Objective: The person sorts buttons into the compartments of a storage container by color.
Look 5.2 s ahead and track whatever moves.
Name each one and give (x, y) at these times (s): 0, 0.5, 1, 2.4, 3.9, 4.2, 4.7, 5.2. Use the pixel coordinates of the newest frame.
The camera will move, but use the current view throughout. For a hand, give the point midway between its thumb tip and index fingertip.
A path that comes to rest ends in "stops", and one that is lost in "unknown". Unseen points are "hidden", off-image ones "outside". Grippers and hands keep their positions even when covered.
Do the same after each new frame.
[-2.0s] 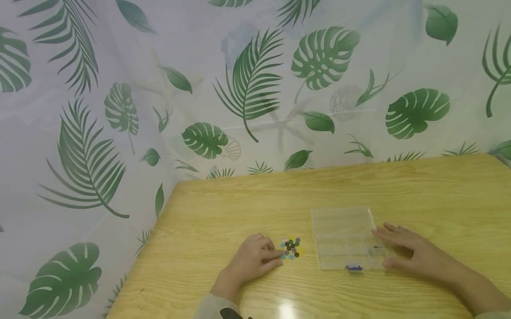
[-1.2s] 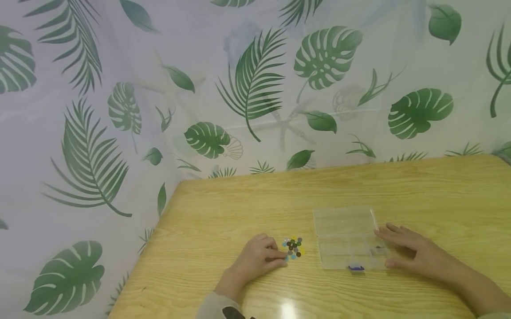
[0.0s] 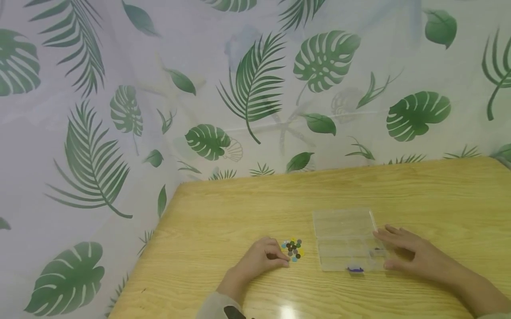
light blue button: (288, 261) hidden hidden hidden hidden hidden hidden (353, 249)
left hand: (294, 255) (294, 254) (294, 254) (311, 240) (355, 237) (355, 236) (348, 239) (329, 236)

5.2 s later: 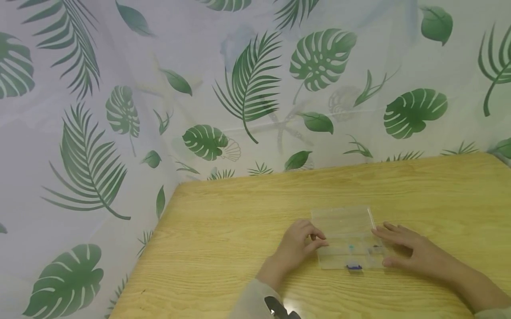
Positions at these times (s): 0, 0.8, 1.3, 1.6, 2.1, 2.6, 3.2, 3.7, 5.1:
left hand: (327, 235) (292, 235) (277, 236) (281, 241) (285, 242) (289, 244) (288, 244) (285, 237) (322, 234)

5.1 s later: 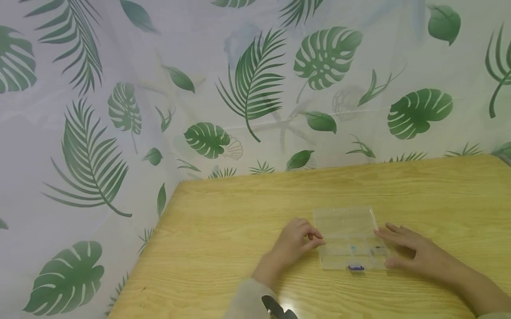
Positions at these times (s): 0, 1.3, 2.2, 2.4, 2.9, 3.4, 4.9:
left hand: (324, 234) (358, 246) (343, 240) (337, 239) (321, 240) (303, 242) (301, 251)

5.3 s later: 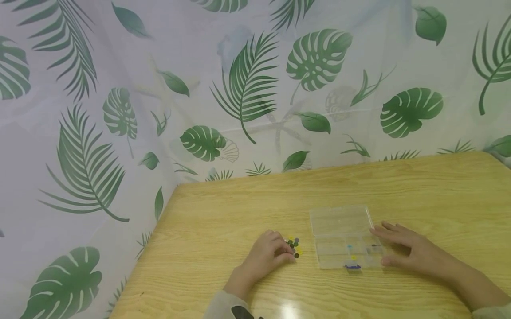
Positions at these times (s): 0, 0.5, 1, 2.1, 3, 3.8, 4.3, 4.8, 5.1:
light blue button: (294, 255) hidden hidden (356, 240) (350, 247) stops
left hand: (298, 250) (302, 242) (325, 237) (354, 233) (340, 236) (312, 236) (294, 234) (288, 234) (288, 237)

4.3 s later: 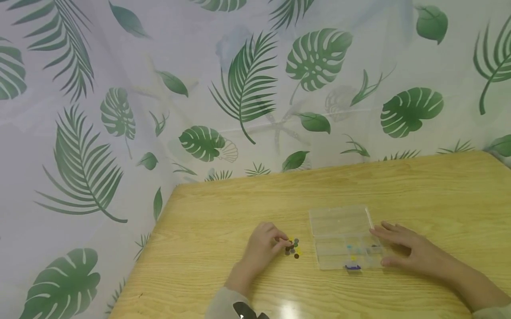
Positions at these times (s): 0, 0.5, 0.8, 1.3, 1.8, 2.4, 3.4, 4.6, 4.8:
light blue button: (281, 244) (281, 244) (282, 244) (283, 244) (283, 244) (283, 241) (309, 237) (354, 239) (353, 241)
left hand: (294, 235) (287, 235) (288, 237) (288, 238) (288, 238) (288, 234) (312, 231) (351, 234) (351, 234)

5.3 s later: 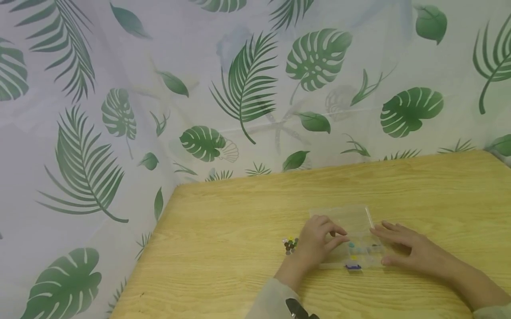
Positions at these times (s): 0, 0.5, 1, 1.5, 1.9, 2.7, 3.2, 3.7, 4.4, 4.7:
dark brown button: (297, 255) (297, 255) (297, 255) (297, 255) (298, 255) (298, 255) (299, 254) (297, 246) (320, 241) (331, 239)
left hand: (347, 231) (328, 234) (307, 235) (299, 241) (302, 249) (303, 249) (303, 249) (300, 241) (321, 236) (332, 235)

